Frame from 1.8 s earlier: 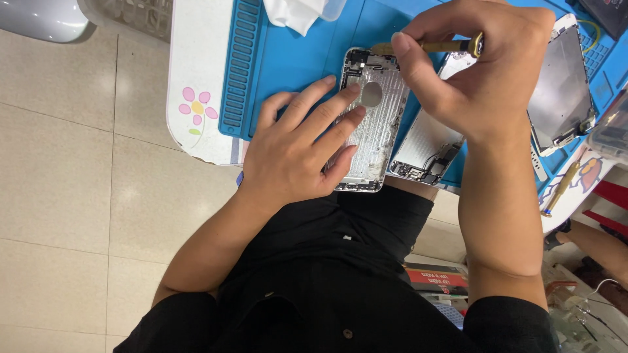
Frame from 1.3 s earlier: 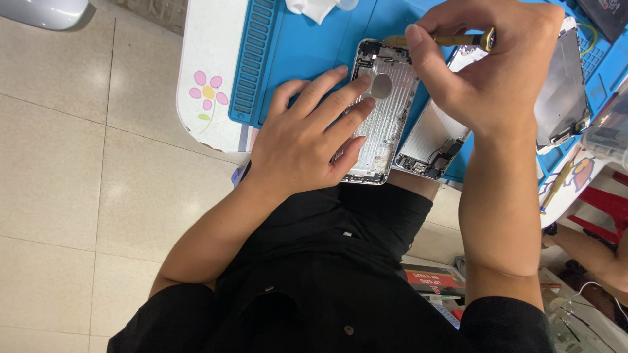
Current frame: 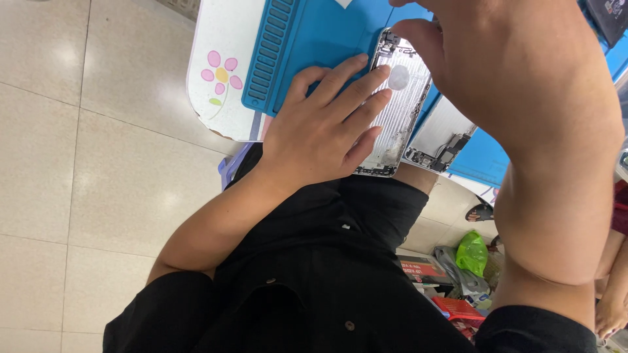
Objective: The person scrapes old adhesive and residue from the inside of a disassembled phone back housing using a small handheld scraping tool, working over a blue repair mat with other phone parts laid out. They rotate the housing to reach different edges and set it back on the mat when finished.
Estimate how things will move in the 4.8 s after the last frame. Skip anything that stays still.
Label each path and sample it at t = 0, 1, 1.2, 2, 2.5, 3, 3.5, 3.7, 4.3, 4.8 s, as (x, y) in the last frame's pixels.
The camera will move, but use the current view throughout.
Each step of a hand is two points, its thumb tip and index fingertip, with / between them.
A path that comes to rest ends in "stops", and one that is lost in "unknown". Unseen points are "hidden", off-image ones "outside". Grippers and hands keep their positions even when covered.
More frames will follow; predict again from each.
gold precision screwdriver: hidden (430, 31) (434, 33) (486, 35) (499, 41) (492, 45) (497, 48) (499, 42) (511, 41) (503, 43)
left hand: (375, 128)/(382, 96) (375, 130)/(380, 97) (377, 130)/(383, 96) (379, 127)/(387, 95) (411, 76)/(425, 25) (423, 75)/(431, 16) (429, 78)/(446, 27) (425, 71)/(439, 22) (417, 53)/(427, 4) (428, 53)/outside
right hand: (424, 36)/(448, 8) (427, 47)/(450, 26) (431, 46)/(453, 26) (488, 55)/(505, 39) (497, 39)/(505, 42) (489, 39)/(496, 45) (492, 41)/(503, 43) (499, 38)/(507, 41) (514, 41)/(519, 41) (499, 39)/(508, 42)

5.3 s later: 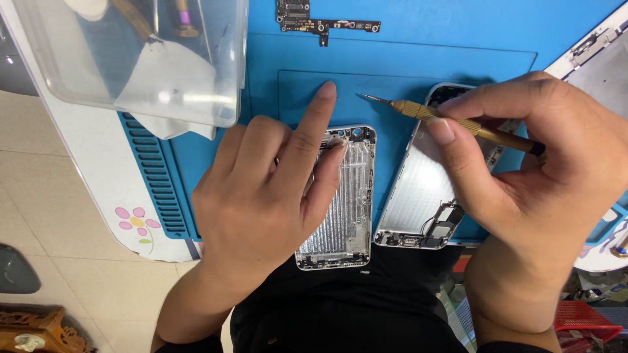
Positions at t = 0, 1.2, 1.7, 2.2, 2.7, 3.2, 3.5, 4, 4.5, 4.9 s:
gold precision screwdriver: (455, 124) (466, 160) (451, 144) (410, 196) (323, 209) (311, 203) (314, 198) (306, 212) (251, 212) (208, 222)
left hand: (337, 146)/(330, 92) (344, 160)/(329, 102) (329, 176)/(296, 117) (289, 202)/(250, 155) (272, 208)/(229, 163) (273, 207)/(228, 162) (274, 205)/(229, 160) (278, 204)/(231, 158) (266, 201)/(225, 159) (265, 202)/(221, 157)
right hand: (440, 125)/(462, 119) (450, 156)/(486, 141) (443, 127)/(464, 133) (387, 182)/(394, 178) (301, 197)/(319, 189) (285, 192)/(308, 184) (293, 186)/(310, 176) (285, 186)/(294, 188) (234, 206)/(234, 198) (193, 218)/(189, 205)

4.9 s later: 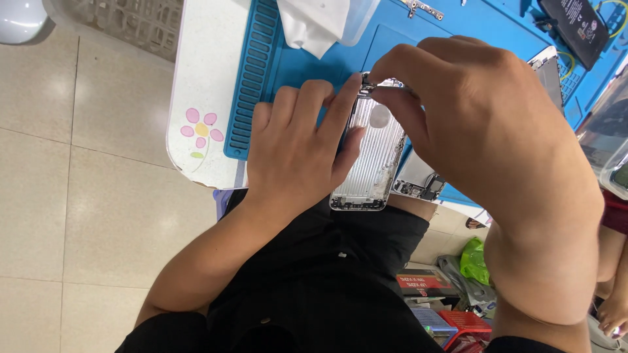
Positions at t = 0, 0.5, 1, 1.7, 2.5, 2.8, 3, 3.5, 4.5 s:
gold precision screwdriver: (397, 89) (404, 80) (402, 84) (403, 97) (486, 57) (480, 63) (476, 64) (483, 63) (489, 66)
left hand: (355, 127)/(351, 75) (356, 121)/(349, 66) (360, 123)/(353, 71) (360, 127)/(355, 77) (387, 104)/(394, 53) (407, 88)/(409, 35) (407, 90)/(407, 37) (412, 91)/(414, 40) (408, 90)/(419, 44)
right hand: (375, 92)/(386, 76) (376, 90)/(385, 55) (380, 95)/(387, 60) (389, 92)/(381, 68) (483, 56)/(514, 24) (472, 59)/(501, 31) (466, 61)/(492, 36) (469, 60)/(495, 34) (477, 61)/(505, 35)

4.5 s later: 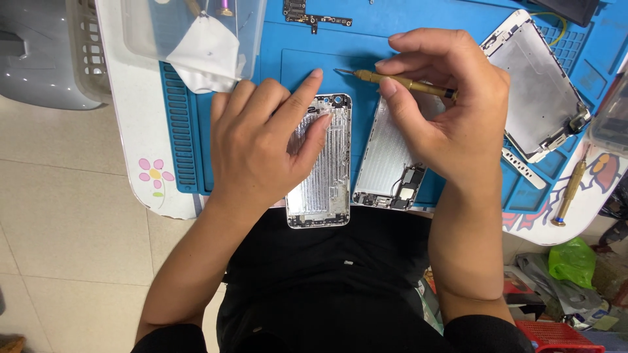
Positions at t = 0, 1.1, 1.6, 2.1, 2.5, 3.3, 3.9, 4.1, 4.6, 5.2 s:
silver phone back housing: (320, 161) (320, 161) (320, 161) (320, 161) (320, 161) (320, 161) (320, 161) (320, 161) (318, 151) (305, 193)
gold precision screwdriver: (400, 82) (323, 112) (304, 106) (335, 89) (363, 76) (377, 69) (314, 255) (331, 241) (341, 243) (366, 246)
small black phone component: (283, 110) (283, 110) (277, 115) (290, 113) (320, 92) (314, 89) stops
left hand: (326, 117)/(318, 73) (270, 153)/(263, 138) (265, 154)/(257, 156) (265, 153)/(257, 147) (265, 152)/(258, 143) (268, 150)/(259, 138) (263, 211)/(255, 209) (280, 230)/(264, 232) (298, 234)/(294, 231) (271, 269)/(280, 257)
right hand: (390, 78)/(404, 49) (314, 122)/(319, 108) (278, 120)/(300, 115) (302, 103)/(317, 103) (340, 87)/(347, 81) (351, 74)/(376, 85) (314, 261)/(320, 263) (319, 246)/(327, 247) (324, 238)/(338, 237) (350, 253)/(354, 245)

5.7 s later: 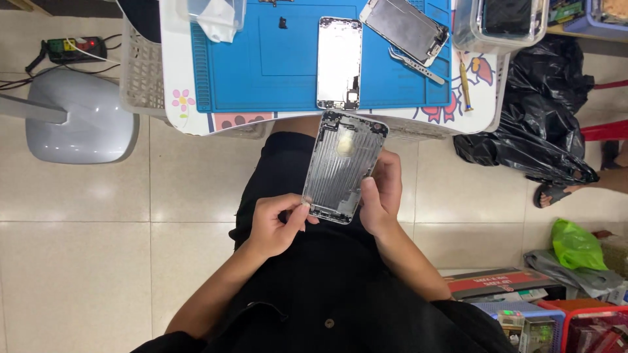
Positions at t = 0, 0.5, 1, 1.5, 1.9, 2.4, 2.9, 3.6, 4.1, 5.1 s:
silver phone back housing: (343, 167) (315, 231) (302, 222) (289, 179) (315, 174) (320, 176) (320, 178) (319, 177) (323, 177) (324, 178)
gold precision screwdriver: (342, 171) (337, 185) (331, 201) (360, 165) (329, 189) (295, 177) (294, 180) (292, 181) (292, 181) (306, 175)
left hand: (306, 206)/(310, 204) (264, 217)/(312, 166) (246, 188)/(302, 170) (227, 150)/(273, 125) (250, 150)/(297, 138) (256, 163)/(291, 143) (255, 166)/(290, 150) (255, 166)/(289, 148) (262, 168)/(294, 155) (261, 169)/(293, 155)
right hand: (378, 183)/(371, 158) (341, 218)/(334, 213) (338, 212)/(324, 202) (354, 175)/(353, 158) (328, 190)/(332, 172) (298, 189)/(300, 169) (298, 194)/(300, 173) (297, 196)/(299, 173) (296, 194)/(296, 172) (295, 184)/(307, 159)

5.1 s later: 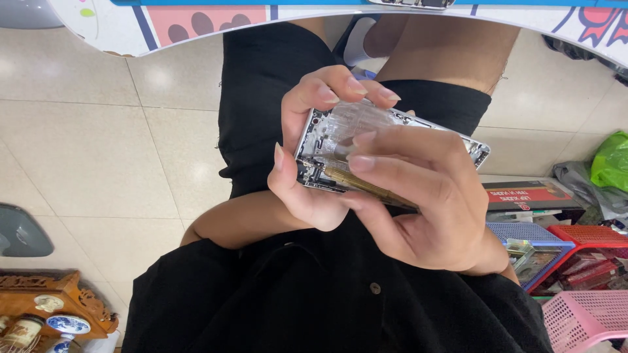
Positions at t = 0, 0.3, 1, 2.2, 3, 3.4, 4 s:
gold precision screwdriver: (363, 185) (365, 186) (364, 187) (338, 177) (344, 170) (345, 168) (348, 163)
left hand: (275, 147)/(336, 118) (276, 149)/(336, 118) (277, 157)/(334, 119) (269, 159)/(330, 113) (291, 169)/(331, 112) (320, 162)/(330, 108) (304, 162)/(329, 107)
right hand: (338, 187)/(373, 163) (342, 190)/(372, 165) (337, 196)/(368, 168) (346, 188)/(362, 180) (351, 181)/(369, 173) (353, 179)/(375, 170) (355, 173)/(379, 165)

